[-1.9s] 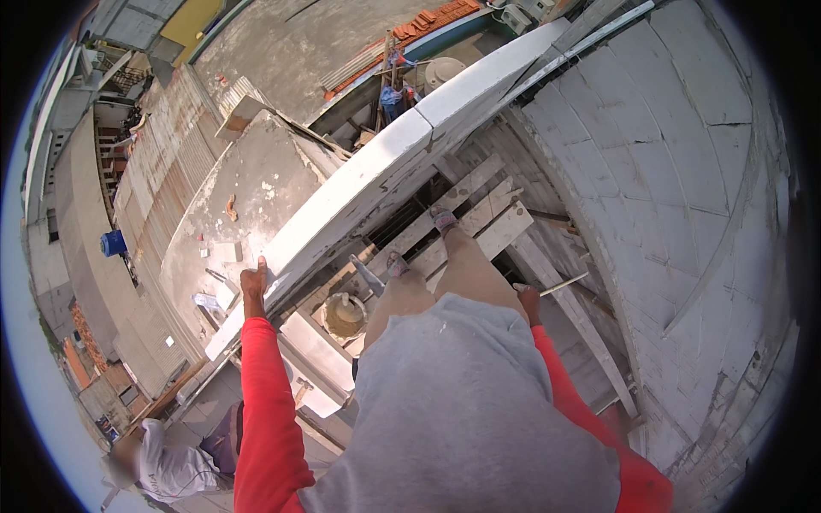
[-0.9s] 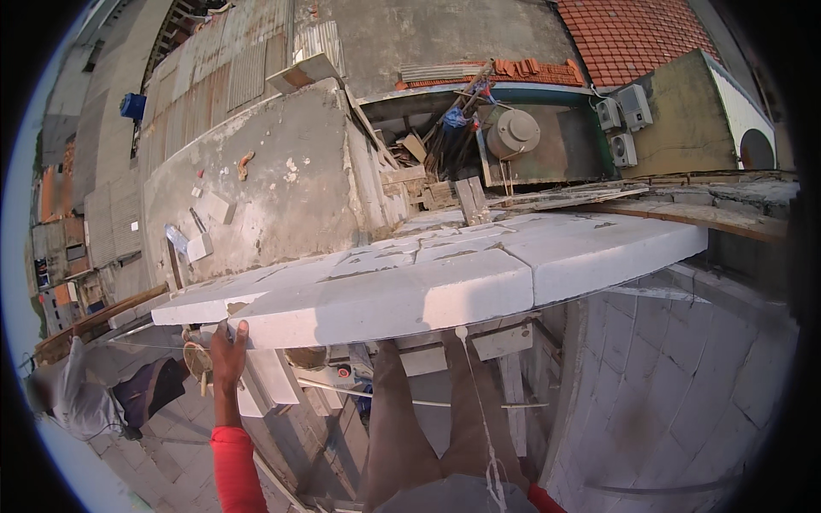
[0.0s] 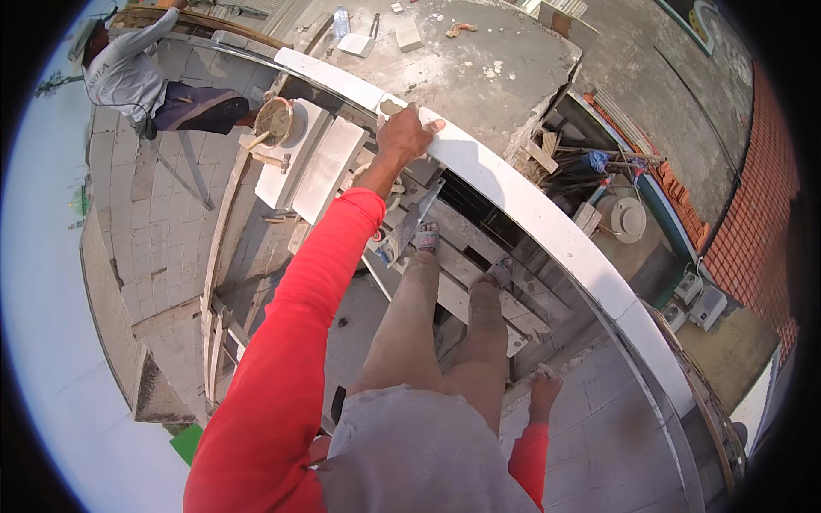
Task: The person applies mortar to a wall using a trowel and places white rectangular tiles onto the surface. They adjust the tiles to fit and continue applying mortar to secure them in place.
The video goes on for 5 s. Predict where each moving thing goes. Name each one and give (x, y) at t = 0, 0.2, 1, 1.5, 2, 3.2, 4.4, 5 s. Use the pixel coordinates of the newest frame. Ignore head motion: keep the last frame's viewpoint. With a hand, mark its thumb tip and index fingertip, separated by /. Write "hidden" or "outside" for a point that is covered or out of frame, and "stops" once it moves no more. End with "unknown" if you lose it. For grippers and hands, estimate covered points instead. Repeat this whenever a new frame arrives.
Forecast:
white mortar bucket: (376, 190) (376, 190) (376, 190) (376, 190) (376, 190) (376, 190) (340, 194) (345, 181)
wooden-handled trowel: (391, 190) (391, 190) (391, 190) (391, 190) (391, 190) (391, 190) (365, 217) (387, 129)
right hand: (538, 372)/(535, 368) (546, 370)/(546, 364) (504, 261)/(513, 242) (499, 212)/(497, 177) (507, 214)/(507, 180) (427, 246)/(428, 231) (379, 230)/(383, 220) (395, 164)/(402, 165)

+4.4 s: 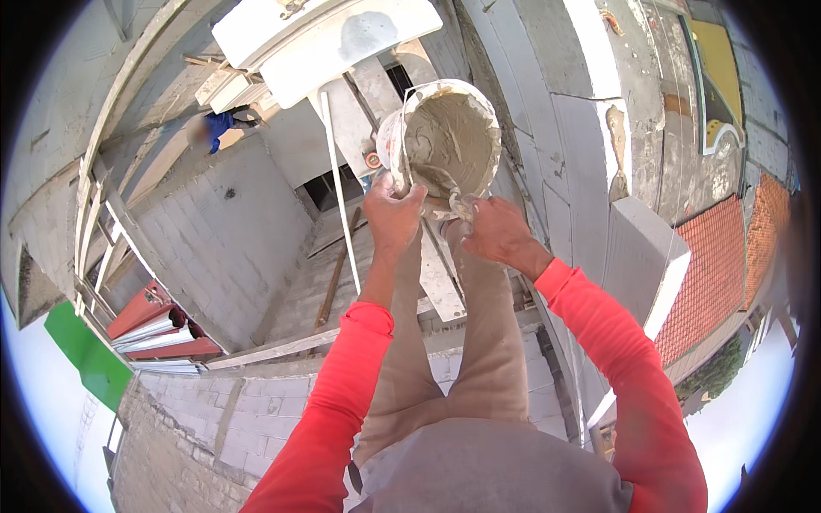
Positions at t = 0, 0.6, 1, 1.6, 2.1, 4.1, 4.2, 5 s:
white mortar bucket: (444, 144) (496, 152) (422, 191) (480, 161) (489, 143) (498, 185) (501, 187) (397, 213)
wooden-handled trowel: (445, 187) (610, 155) (615, 112) (509, 155) (551, 152) (474, 231) (475, 237) (609, 79)
left hand: (420, 185)/(407, 178) (454, 198)/(445, 178) (390, 237)/(383, 220) (431, 203)/(417, 184) (450, 194)/(438, 175) (443, 232)/(424, 219) (445, 231)/(428, 220) (371, 257)/(367, 244)
right hand: (473, 231)/(479, 214) (593, 214)/(592, 216) (598, 157)/(613, 157) (534, 222)/(541, 215) (562, 219)/(550, 212) (502, 269)/(505, 261) (501, 269)/(505, 259) (608, 118)/(617, 115)

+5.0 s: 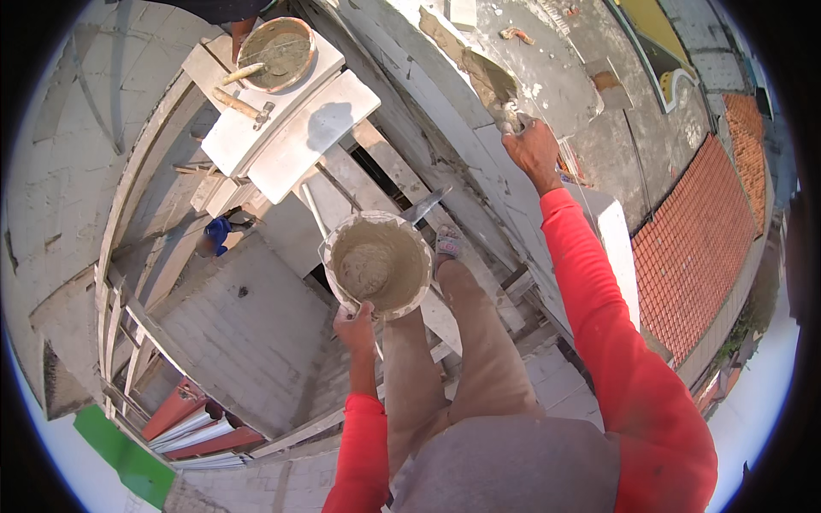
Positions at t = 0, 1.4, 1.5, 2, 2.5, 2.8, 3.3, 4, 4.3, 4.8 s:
white mortar bucket: (377, 264) (387, 225) (377, 246) (343, 310) (366, 250) (408, 215) (475, 209) (331, 308) (313, 336) (412, 268)
wooden-handled trowel: (499, 100) (446, 80) (443, 31) (429, 1) (475, 154) (436, 181) (478, 237) (588, 174) (623, 199) (451, 209)
left hand: (368, 305)/(362, 296) (374, 273)/(367, 263) (367, 290)/(360, 280) (345, 344)/(340, 339) (359, 296)/(353, 287) (386, 268)/(372, 260) (447, 273)/(434, 259) (331, 351)/(321, 343) (318, 369)/(309, 362) (391, 324)/(374, 312)
right hand: (508, 132)/(518, 125) (450, 115)/(450, 122) (438, 65)/(445, 75) (412, 21)/(424, 30) (485, 196)/(490, 194) (470, 252)/(475, 241) (529, 304)/(525, 308) (640, 215)/(639, 210) (663, 270)/(661, 257) (548, 300)/(542, 278)

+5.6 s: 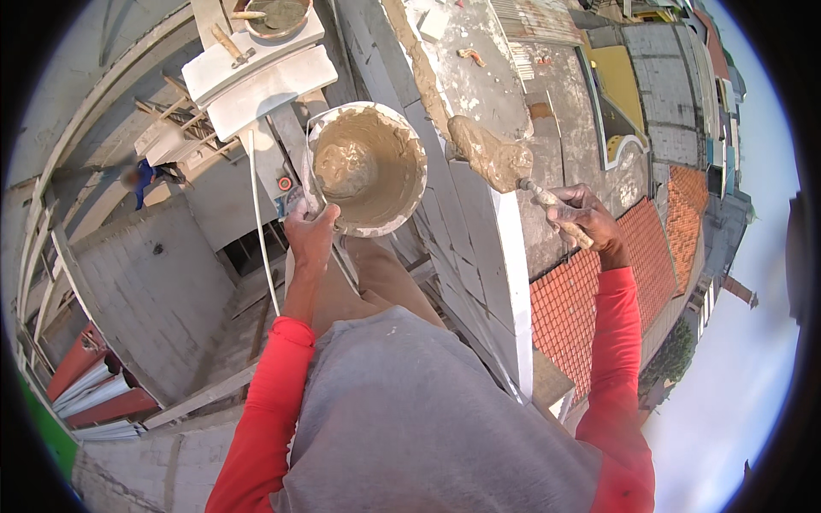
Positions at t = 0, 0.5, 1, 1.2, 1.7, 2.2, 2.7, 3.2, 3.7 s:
white mortar bucket: (366, 169) (235, 238) (267, 218) (295, 199) (311, 158) (307, 153) stops
wooden-handled trowel: (511, 169) (493, 158) (509, 184) (378, 201) (328, 165) stops
white rectangular block: (272, 91) (272, 91) (272, 91) (272, 91) (272, 91) (272, 91) (277, 115) (254, 103) (256, 97)
left hand: (330, 207)/(325, 195) (231, 274)/(226, 269) (258, 255)/(252, 248) (282, 235)/(275, 228) (297, 175)/(290, 174) (259, 158)/(258, 164) (215, 132)/(220, 133) (217, 114)/(214, 129) (283, 254)/(289, 264)
right hand: (549, 213)/(539, 210) (529, 175)/(526, 168) (520, 233)/(520, 209) (401, 227)/(404, 215) (373, 198)/(377, 191) (335, 84)/(348, 84) (341, 62)/(346, 64) (284, 96)/(278, 70) (281, 92)/(269, 70)

